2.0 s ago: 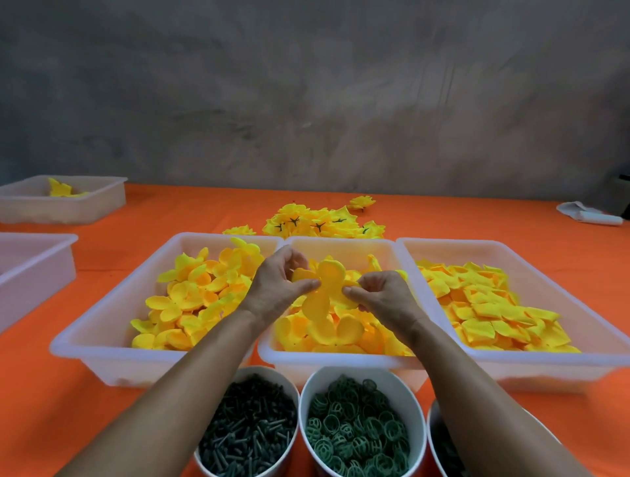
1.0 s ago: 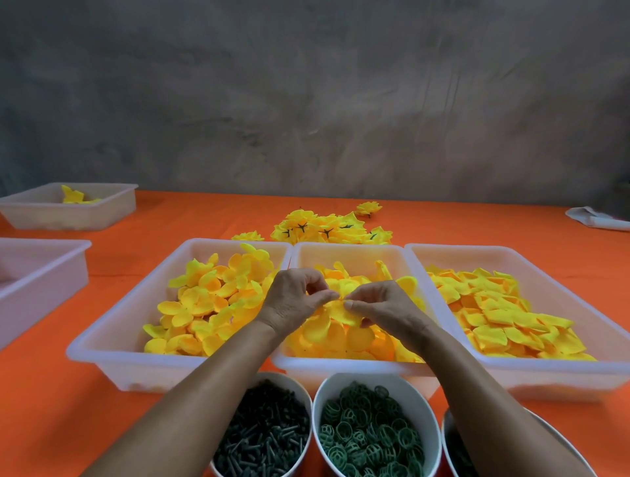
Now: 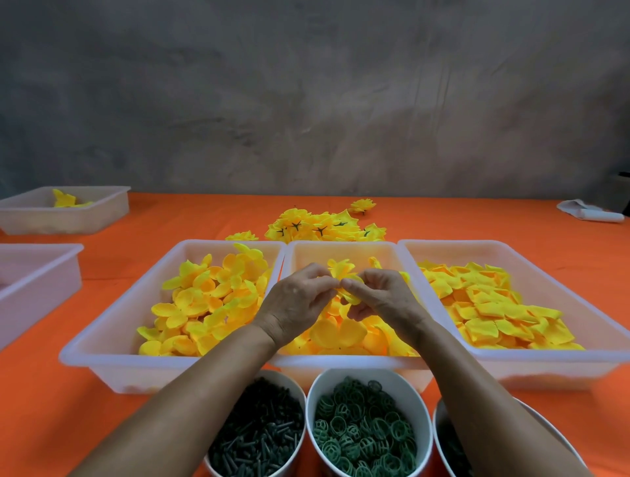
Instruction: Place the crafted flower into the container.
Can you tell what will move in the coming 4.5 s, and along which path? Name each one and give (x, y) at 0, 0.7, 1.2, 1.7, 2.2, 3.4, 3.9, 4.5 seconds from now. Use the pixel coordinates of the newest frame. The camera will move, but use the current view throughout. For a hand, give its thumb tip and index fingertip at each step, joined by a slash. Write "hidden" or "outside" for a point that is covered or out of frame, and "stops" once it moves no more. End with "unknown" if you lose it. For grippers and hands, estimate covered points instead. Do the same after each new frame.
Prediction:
yellow round-lobed fabric petal piece: (342, 278) (339, 294) (340, 292) (327, 289) (331, 289) (338, 284) (337, 284) (352, 278)
left hand: (333, 286)/(338, 280) (349, 310)/(333, 296) (332, 294)/(329, 297) (315, 277)/(316, 283) (310, 288)/(319, 276) (320, 294)/(326, 285) (337, 296)/(320, 304) (318, 286)/(319, 272)
right hand: (340, 282)/(343, 291) (334, 296)/(352, 305) (338, 288)/(354, 299) (336, 294)/(347, 301) (346, 292)/(358, 298) (342, 293)/(346, 293) (331, 299)/(340, 308) (357, 275)/(360, 280)

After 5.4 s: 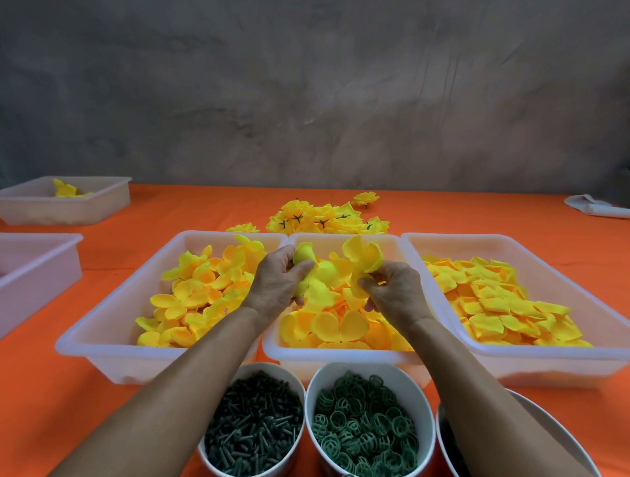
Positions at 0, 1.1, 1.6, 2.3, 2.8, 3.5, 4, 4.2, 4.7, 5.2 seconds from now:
yellow round-lobed fabric petal piece: (357, 264) (358, 265) (354, 274) (331, 277) (340, 288) (342, 277) (336, 278) (337, 282) (334, 277) (339, 270)
yellow round-lobed fabric petal piece: (315, 276) (310, 309) (322, 324) stops
left hand: (312, 261)/(311, 266) (336, 275)/(321, 287) (332, 271)/(315, 255) (326, 278)/(324, 261) (331, 285)/(327, 277) (339, 285)/(343, 273) (337, 290)/(330, 284) (341, 293)/(331, 284) (329, 280)/(323, 285) (311, 264)/(307, 271)
right hand: (362, 279)/(360, 283) (359, 277)/(370, 290) (350, 283)/(347, 288) (341, 275)/(337, 275) (349, 281)/(363, 291) (341, 281)/(351, 287) (344, 273)/(330, 290) (341, 284)/(336, 296) (340, 288)/(339, 292) (364, 274)/(362, 278)

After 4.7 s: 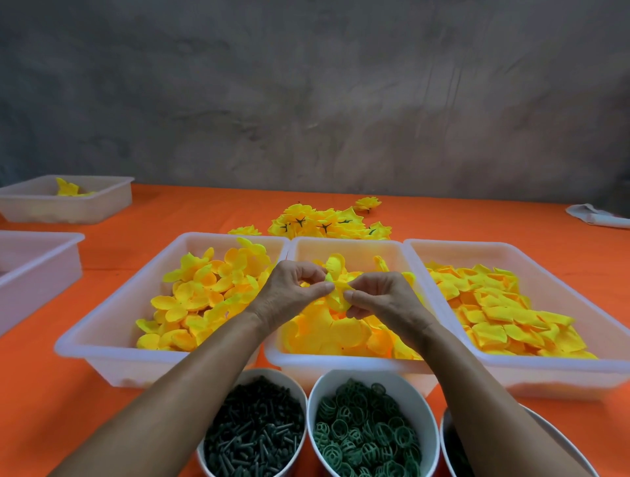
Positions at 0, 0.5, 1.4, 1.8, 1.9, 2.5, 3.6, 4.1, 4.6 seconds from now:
yellow round-lobed fabric petal piece: (338, 282) (343, 276) (353, 279) (361, 269) (368, 267) (370, 271) (376, 267) (392, 272) (374, 277)
left hand: (332, 286)/(326, 291) (314, 269)/(311, 276) (328, 281)/(318, 266) (321, 275)/(317, 268) (318, 270)/(318, 267) (317, 268)/(317, 270) (320, 275)/(321, 260) (319, 272)/(319, 266) (320, 278)/(319, 267)
right hand: (343, 294)/(342, 298) (368, 280)/(366, 285) (356, 282)/(360, 280) (372, 274)/(377, 277) (375, 272)/(381, 277) (376, 272)/(378, 276) (387, 269)/(384, 276) (385, 272)/(385, 282) (382, 279)/(382, 283)

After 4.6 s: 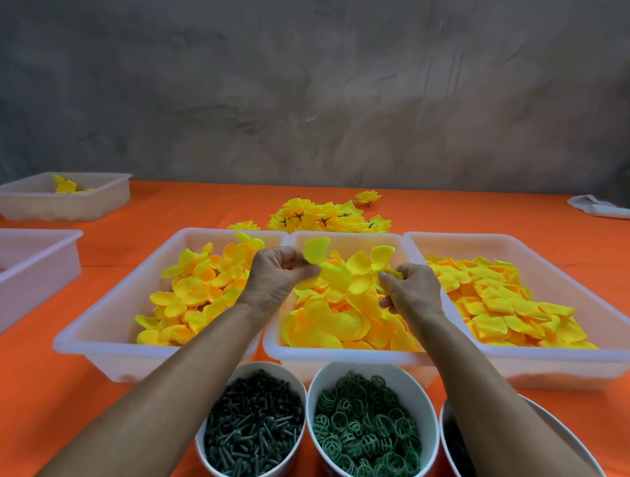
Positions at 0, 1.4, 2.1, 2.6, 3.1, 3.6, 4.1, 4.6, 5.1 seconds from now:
yellow round-lobed fabric petal piece: (373, 269) (374, 278) (376, 277) (395, 287) hidden hidden hidden hidden hidden
yellow round-lobed fabric petal piece: (323, 266) (344, 285) (350, 284) (368, 288) stops
left hand: (319, 271)/(317, 260) (339, 299)/(341, 292) (333, 292)/(318, 296) (311, 288)/(332, 294) (372, 268)/(406, 262) (411, 261)/(438, 260) (437, 274)/(453, 269) (431, 278)/(446, 273) (432, 276)/(446, 272)
right hand: (382, 272)/(382, 276) (383, 282)/(388, 265) (375, 280)/(387, 278) (419, 271)/(417, 267) (507, 286)/(502, 286) (504, 309)/(495, 293) (512, 262)/(515, 269) (506, 303)/(479, 277) (475, 309)/(466, 307)

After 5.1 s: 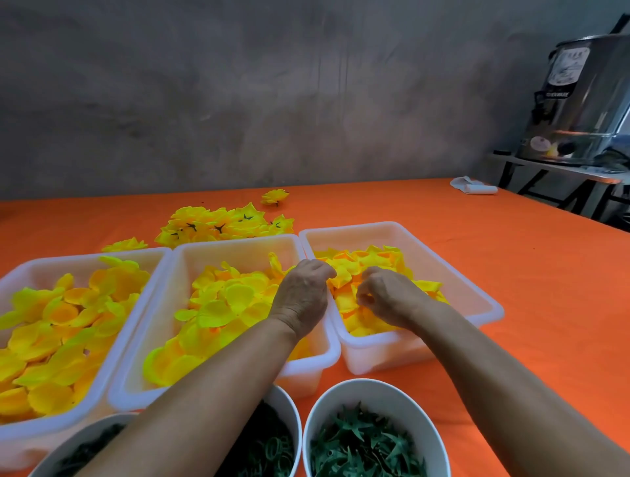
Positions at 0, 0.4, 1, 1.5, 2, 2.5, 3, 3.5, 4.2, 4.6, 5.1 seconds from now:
yellow pointed fabric petal stack: (364, 287) (362, 260) (340, 275) (344, 271) (357, 265) (356, 260) (338, 257) (343, 265) (333, 269) (333, 269) (324, 258)
yellow pointed fabric petal piece: hidden hidden hidden hidden hidden hidden hidden hidden (392, 249) (374, 252) (371, 264)
left hand: (316, 275)/(331, 268) (332, 269)/(329, 248) (319, 265)/(313, 260) (327, 266)/(319, 247) (342, 261)/(325, 247) (337, 271)/(336, 270) (346, 257)/(334, 273) (318, 265)/(318, 266) (311, 266)/(314, 268) (312, 265)/(315, 269) (299, 252)/(304, 259)
right hand: (361, 299)/(354, 297) (381, 231)/(378, 246) (350, 272)/(344, 267) (347, 270)/(358, 268) (361, 258)/(368, 261) (357, 249)/(353, 255) (331, 272)/(344, 278) (365, 255)/(361, 258) (406, 262)/(405, 255) (371, 261)/(378, 257) (376, 275)/(371, 275)

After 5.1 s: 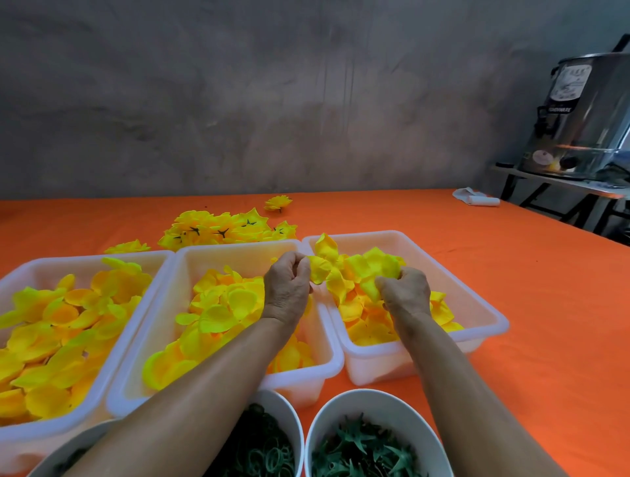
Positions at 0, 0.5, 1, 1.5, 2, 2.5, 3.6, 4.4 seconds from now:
yellow pointed fabric petal stack: (328, 266) (309, 251) (329, 262) (331, 266) (332, 269) (330, 272) (337, 272) (347, 270)
yellow pointed fabric petal piece: (376, 272) (380, 284) (365, 308) stops
left hand: (303, 258)/(308, 265) (280, 250)/(286, 257) (310, 263)/(313, 260) (307, 265)/(311, 255) (306, 264)/(312, 256) (309, 265)/(315, 256) (331, 268)/(330, 259) (338, 278)/(332, 274)
right hand: (380, 283)/(375, 284) (376, 284)/(387, 283) (370, 295)/(394, 281) (347, 277)/(353, 263) (363, 265)/(374, 280) (326, 293)/(332, 272) (331, 287)/(348, 286) (369, 267)/(370, 262)

